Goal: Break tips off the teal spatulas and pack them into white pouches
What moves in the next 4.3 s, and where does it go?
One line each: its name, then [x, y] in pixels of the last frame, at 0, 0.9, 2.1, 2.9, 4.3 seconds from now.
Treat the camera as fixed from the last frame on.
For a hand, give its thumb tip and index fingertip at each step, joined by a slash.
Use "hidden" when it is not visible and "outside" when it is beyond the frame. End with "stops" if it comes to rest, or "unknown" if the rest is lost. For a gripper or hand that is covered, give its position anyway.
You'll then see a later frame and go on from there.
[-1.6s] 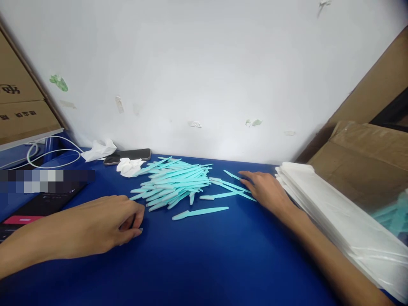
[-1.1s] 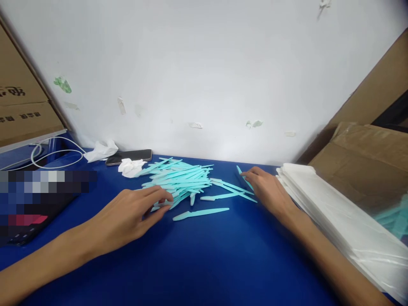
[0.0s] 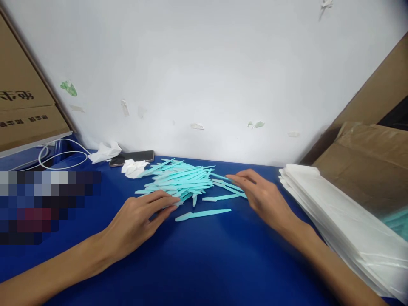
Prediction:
bunch of teal spatulas: [231, 188] [231, 188] [229, 186] [229, 192] [227, 201]
left hand: [172, 209]/[182, 202] [178, 222]/[190, 214] [171, 215]/[183, 210] [170, 218]/[184, 213] [163, 200]/[171, 181]
right hand: [249, 188]/[226, 177] [218, 216]/[195, 212] [234, 187]/[230, 181] [238, 193]/[233, 189] [238, 186]/[231, 179]

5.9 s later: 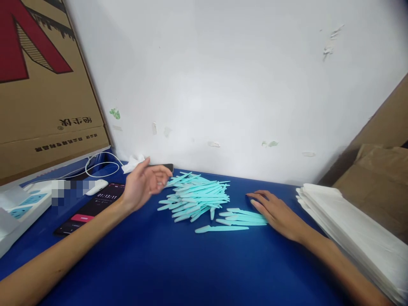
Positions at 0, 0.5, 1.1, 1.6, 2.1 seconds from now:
left hand: [151, 159]/[170, 180] [160, 179]/[156, 176] [158, 182]/[155, 179] [158, 182]/[155, 179] [156, 170]/[155, 173]

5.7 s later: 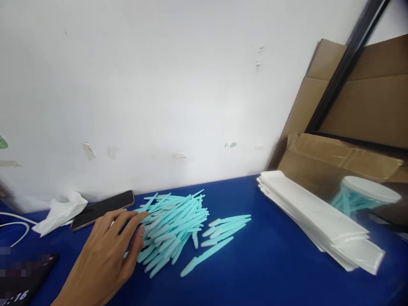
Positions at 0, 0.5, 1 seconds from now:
left hand: [143, 231]/[151, 216] [148, 241]/[159, 227] [150, 246]/[161, 231]

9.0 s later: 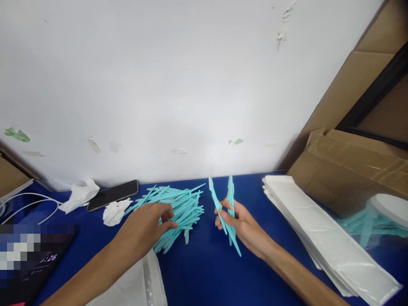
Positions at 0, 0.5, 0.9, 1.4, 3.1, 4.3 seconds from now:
bunch of teal spatulas: hidden hidden hidden hidden [176, 227] [205, 228]
teal spatula: [224, 216] [223, 217] [223, 207] hidden hidden hidden
teal spatula: hidden [203, 219] [216, 223] [230, 221] hidden hidden
left hand: [177, 221]/[171, 226] [213, 215]/[201, 230] [220, 220]/[220, 236] [174, 223]/[177, 217] [185, 216]/[172, 223] [215, 212]/[213, 217]
right hand: [220, 209]/[226, 212] [223, 207]/[221, 213] [216, 212]/[226, 216] [229, 201]/[228, 205] [225, 206]/[224, 199] [226, 205]/[220, 207]

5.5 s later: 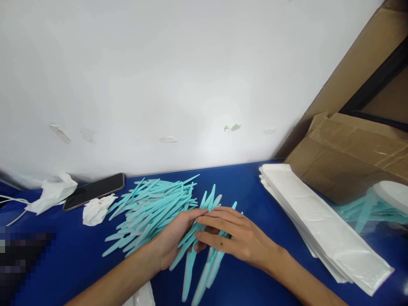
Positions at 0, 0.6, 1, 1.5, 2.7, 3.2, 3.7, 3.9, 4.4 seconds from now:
bunch of teal spatulas: [220, 242] [239, 196] [232, 199] [232, 205] hidden [239, 197] [278, 202] [256, 220] [228, 207]
bunch of teal spatulas: [194, 234] [199, 234] [200, 233] [203, 237] [199, 231] [204, 239] [198, 229] [198, 225] [185, 223]
left hand: [210, 209]/[212, 226] [214, 210]/[222, 226] [214, 216]/[222, 229] [219, 220]/[224, 233] [213, 205]/[213, 219] [219, 215]/[224, 226] [203, 204]/[209, 211] [199, 199]/[206, 199] [190, 190]/[196, 201]
right hand: [212, 235]/[198, 233] [227, 190]/[219, 193] [220, 198]/[214, 203] [223, 200]/[213, 201] unknown

